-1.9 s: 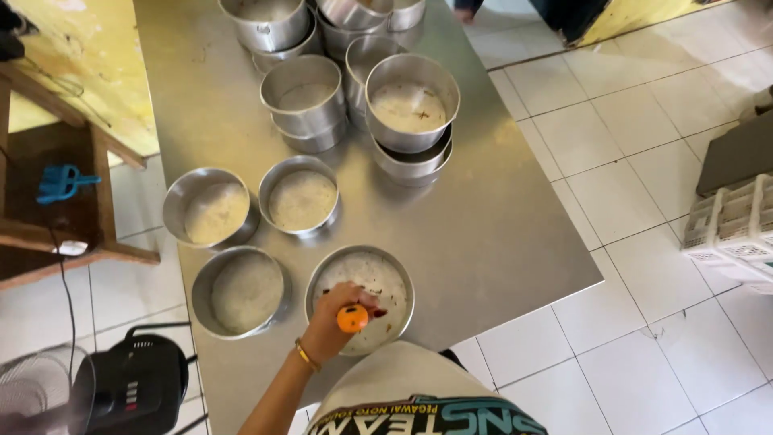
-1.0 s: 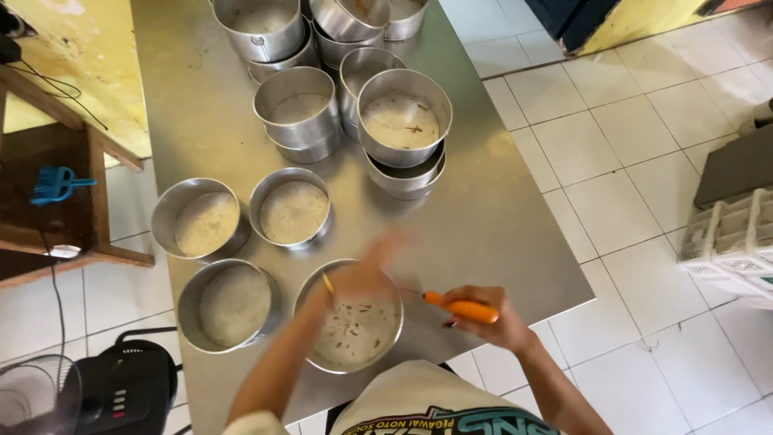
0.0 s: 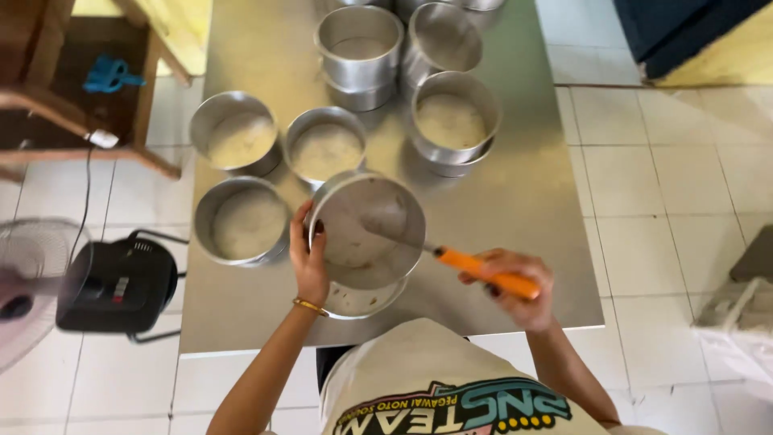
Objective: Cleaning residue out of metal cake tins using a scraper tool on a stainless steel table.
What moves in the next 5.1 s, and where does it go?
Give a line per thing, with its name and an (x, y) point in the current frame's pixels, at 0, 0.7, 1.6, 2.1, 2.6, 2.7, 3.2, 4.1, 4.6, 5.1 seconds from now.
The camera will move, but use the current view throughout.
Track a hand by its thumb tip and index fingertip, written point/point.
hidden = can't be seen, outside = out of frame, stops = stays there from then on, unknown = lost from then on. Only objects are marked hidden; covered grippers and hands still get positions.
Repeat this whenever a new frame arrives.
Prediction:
orange-handled metal scraper: (449, 256) (407, 253) (405, 244) (418, 241) (394, 263) (405, 259) (374, 267) (363, 240) stops
round metal cake tin: (367, 230) (325, 262) (322, 241) (328, 247) (311, 251) (303, 244) (302, 239) (318, 225) (312, 228) (319, 230)
left hand: (321, 230)/(308, 200) (318, 238)/(307, 213) (320, 224)/(309, 193) (320, 220)/(315, 196) (302, 230)/(307, 196) (295, 231)/(299, 197) (294, 227)/(296, 192) (311, 240)/(299, 205) stops
right hand: (507, 281)/(495, 261) (436, 287)/(427, 273) (430, 270)/(424, 253) (446, 258)/(446, 242) (443, 268)/(446, 256) (448, 266)/(453, 255) (394, 285)/(399, 264) (370, 276)/(374, 234) stops

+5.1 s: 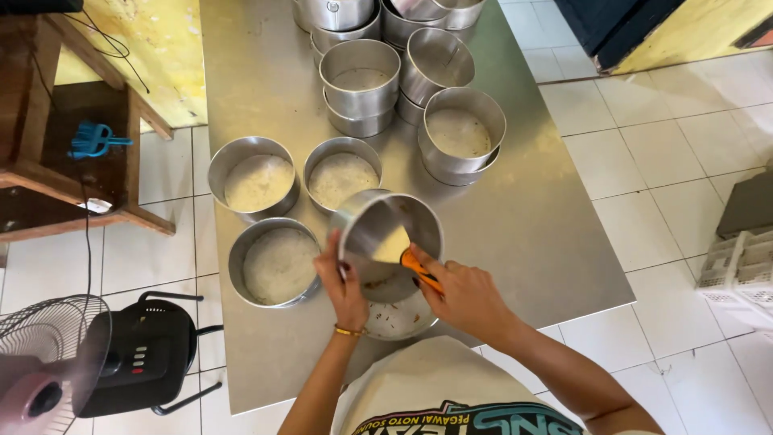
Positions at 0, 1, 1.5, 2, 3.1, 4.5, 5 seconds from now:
orange-handled metal scraper: (407, 256) (402, 273) (399, 280) (414, 275) (405, 270) (398, 275) (390, 280)
round metal cake tin: (388, 247) (390, 268) (390, 272) (395, 260) (374, 250) (362, 249) (374, 259)
left hand: (348, 264)/(331, 234) (338, 261)/(339, 231) (339, 263)/(347, 232) (334, 271)/(335, 226) (326, 266)/(311, 232) (316, 270)/(308, 235) (313, 274)/(307, 232)
right hand: (421, 287)/(412, 245) (425, 291)/(402, 259) (425, 299)/(396, 270) (428, 294)/(435, 269) (421, 312)/(415, 307) (409, 319)/(403, 313) (403, 318)/(398, 318)

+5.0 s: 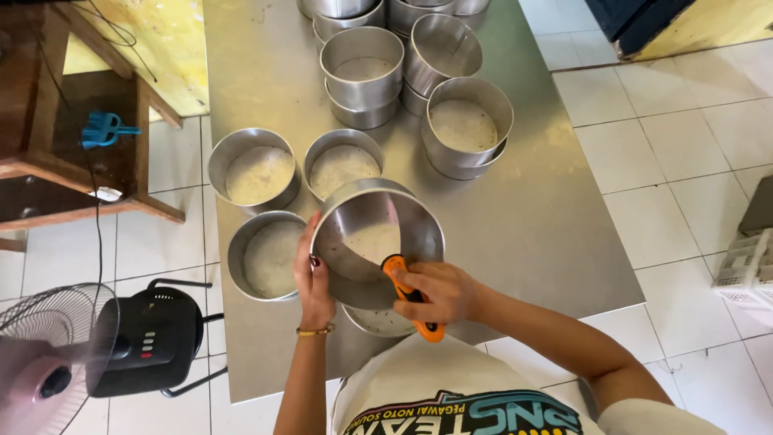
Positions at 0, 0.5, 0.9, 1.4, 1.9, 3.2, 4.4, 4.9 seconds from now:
orange-handled metal scraper: (394, 266) (396, 281) (394, 289) (439, 274) (497, 243) (491, 238) (533, 257) (525, 257)
wide round metal tin with crumbs: (382, 321) (382, 321) (382, 321) (382, 321) (382, 321) (382, 321) (468, 268) (464, 267)
round metal cake tin: (378, 244) (391, 253) (393, 250) (390, 251) (405, 299) (294, 241) (369, 254) (352, 228)
left hand: (317, 258)/(312, 216) (335, 257)/(338, 211) (338, 258)/(341, 209) (351, 248)/(353, 209) (395, 308)/(424, 305) (276, 276)/(245, 256) (344, 238)/(306, 177) (323, 205)/(313, 179)
right hand: (406, 304)/(401, 303) (414, 324)/(400, 322) (419, 333)/(402, 331) (451, 295)/(446, 281) (504, 256)/(514, 230) (449, 241)/(463, 220) (509, 254)/(518, 249) (500, 251)/(511, 249)

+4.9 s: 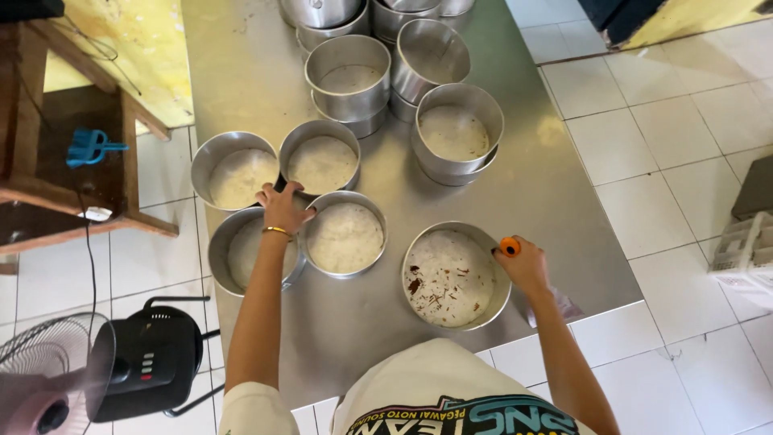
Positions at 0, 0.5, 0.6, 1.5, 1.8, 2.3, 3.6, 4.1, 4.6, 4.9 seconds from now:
orange-handled metal scraper: (519, 256) (499, 195) (469, 179) (502, 283) (500, 306) (536, 285) (436, 208) (438, 213) (444, 227) (459, 207)
wide round metal tin with crumbs: (455, 275) (407, 312) stops
round metal cake tin: (344, 234) (299, 256) stops
round metal cake tin: (458, 127) (471, 124) (462, 117) (535, 220) (499, 247) (397, 211) (412, 261) (413, 258) (421, 249) (432, 240)
round metal cake tin: (320, 158) (293, 179) stops
left hand: (313, 213)/(302, 188) (289, 214)/(235, 186) (294, 214)/(239, 186) (429, 178)/(400, 135) (422, 188)/(420, 176) (347, 227)/(352, 209) (365, 248)/(345, 219) (368, 240)/(351, 210) (375, 235)/(357, 205) (382, 239)/(364, 203)
right hand: (494, 251)/(505, 247) (469, 188)/(495, 152) (447, 171)/(462, 141) (484, 275)/(496, 269) (479, 300)/(487, 292) (513, 301)/(515, 268) (455, 226)/(434, 205) (455, 232)/(430, 211) (461, 243)/(442, 213) (480, 233)/(466, 201)

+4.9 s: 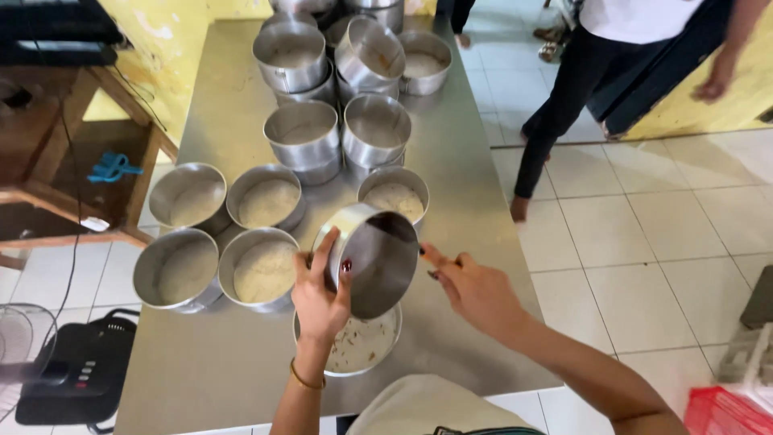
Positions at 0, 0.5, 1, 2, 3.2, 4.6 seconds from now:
orange-handled metal scraper: (419, 250) (432, 250) (416, 296) (413, 308) (394, 276) (439, 260)
round metal cake tin: (367, 261) (361, 252) (357, 254) (378, 269) (372, 269) (387, 281)
left hand: (345, 271)/(333, 234) (344, 276)/(324, 241) (330, 304)/(304, 264) (327, 301)/(321, 256) (333, 287)/(323, 248) (354, 301)/(331, 277)
right hand: (438, 279)/(424, 245) (447, 282)/(438, 246) (429, 324)/(422, 285) (434, 328)/(415, 295) (430, 279)/(425, 257) (471, 250)/(482, 244)

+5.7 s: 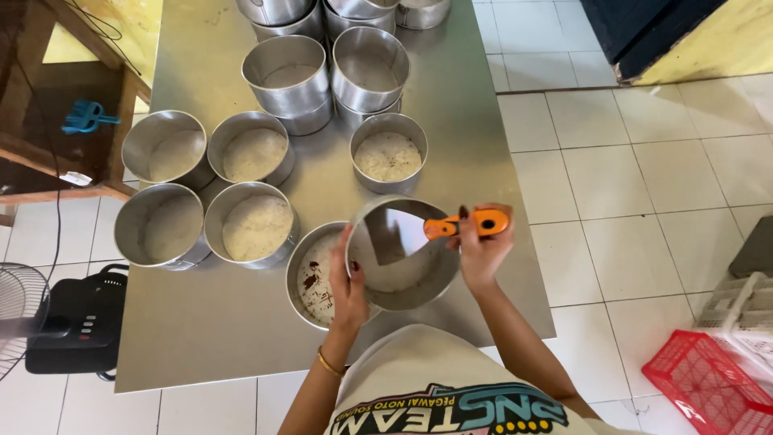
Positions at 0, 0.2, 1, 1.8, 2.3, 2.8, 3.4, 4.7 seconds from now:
orange-handled metal scraper: (434, 228) (442, 220) (444, 228) (412, 262) (415, 247) (423, 254) (401, 276) (387, 283)
round metal cake tin: (402, 253) (381, 240) (408, 252) (404, 273) (405, 269) (406, 258) (405, 256) (407, 250)
left hand: (354, 264)/(346, 228) (341, 262)/(327, 230) (356, 264)/(349, 224) (358, 261)/(370, 224) (356, 259)/(369, 220) (363, 245)/(362, 218) (362, 246)/(360, 219) (365, 250)/(358, 220)
right hand: (468, 216)/(482, 208) (474, 214)/(490, 207) (478, 215)/(495, 211) (419, 254)/(425, 232) (422, 247)/(430, 224) (418, 254)/(417, 247) (402, 324)/(394, 317) (380, 323)/(369, 308)

